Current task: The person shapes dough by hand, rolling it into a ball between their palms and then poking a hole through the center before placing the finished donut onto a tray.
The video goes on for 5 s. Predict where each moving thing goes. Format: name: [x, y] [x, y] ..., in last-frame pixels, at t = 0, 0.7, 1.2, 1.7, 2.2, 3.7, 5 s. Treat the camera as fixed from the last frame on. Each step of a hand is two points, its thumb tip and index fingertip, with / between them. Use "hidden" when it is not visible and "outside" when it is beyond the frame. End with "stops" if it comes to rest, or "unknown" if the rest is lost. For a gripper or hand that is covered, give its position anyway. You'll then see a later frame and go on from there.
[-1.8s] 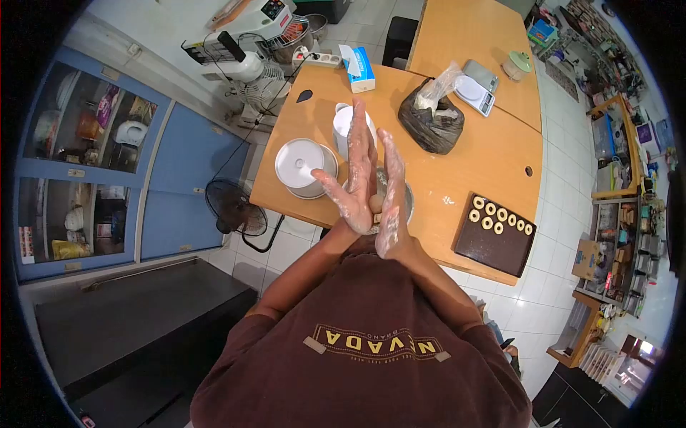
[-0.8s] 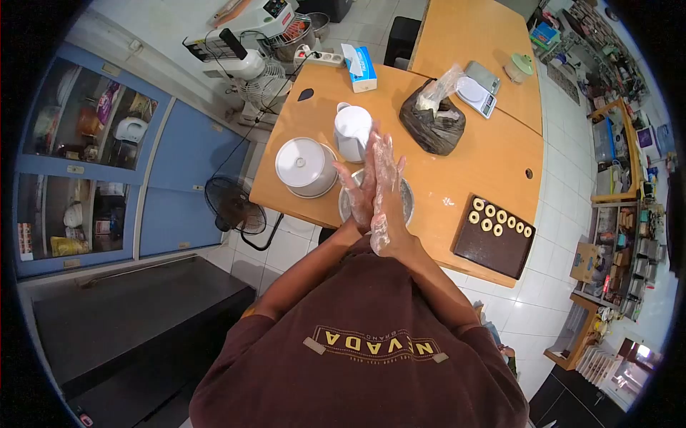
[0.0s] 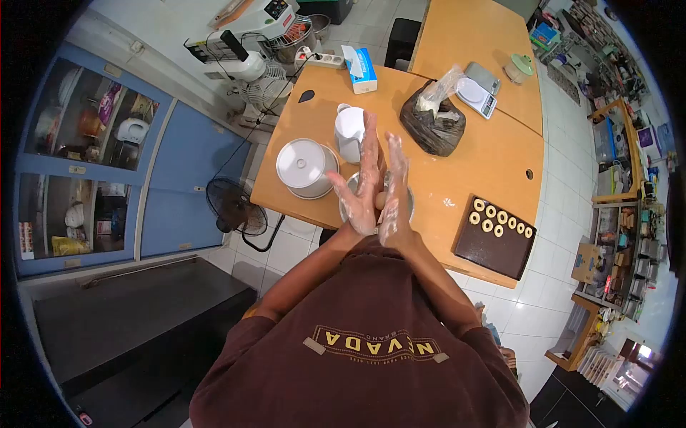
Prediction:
small round piece of dough: [381, 200] [369, 195] [370, 190] [370, 186] [377, 189] [373, 194] [370, 196]
left hand: [326, 178]/[372, 120] [328, 147]/[390, 130] [325, 143]/[382, 125] [337, 140]/[390, 128] [340, 143]/[398, 130] [330, 146]/[383, 134] [336, 146]/[395, 134]
right hand: [378, 205]/[394, 138] [394, 187]/[397, 160] [374, 204]/[375, 183] [388, 189]/[416, 153] [375, 189]/[406, 161] [379, 202]/[382, 180] [367, 197]/[411, 158]

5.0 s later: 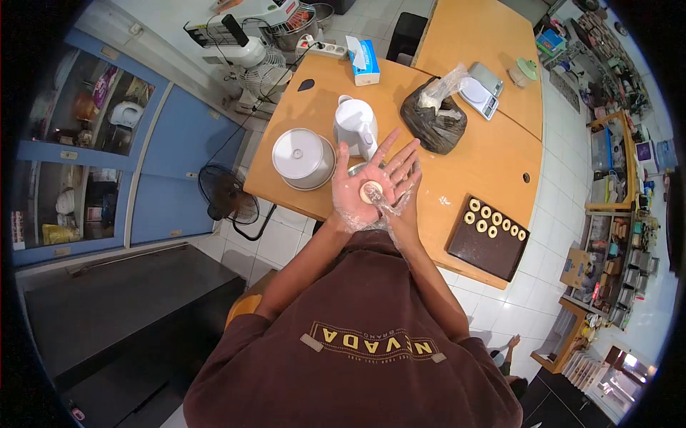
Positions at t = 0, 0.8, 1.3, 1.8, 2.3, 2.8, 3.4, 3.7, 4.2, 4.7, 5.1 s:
small round piece of dough: [371, 193] [370, 192] [368, 192] [369, 192] [371, 191] [371, 193] [371, 196] [376, 185] [381, 179] stops
right hand: [368, 194]/[414, 156] [369, 187]/[412, 155] [367, 194]/[411, 157] [367, 196]/[411, 158] [368, 195]/[413, 156] [377, 189]/[415, 158] [374, 205]/[382, 182] [375, 195]/[379, 181] [381, 187]/[382, 180] [384, 184]/[384, 182] [383, 185]/[382, 186]

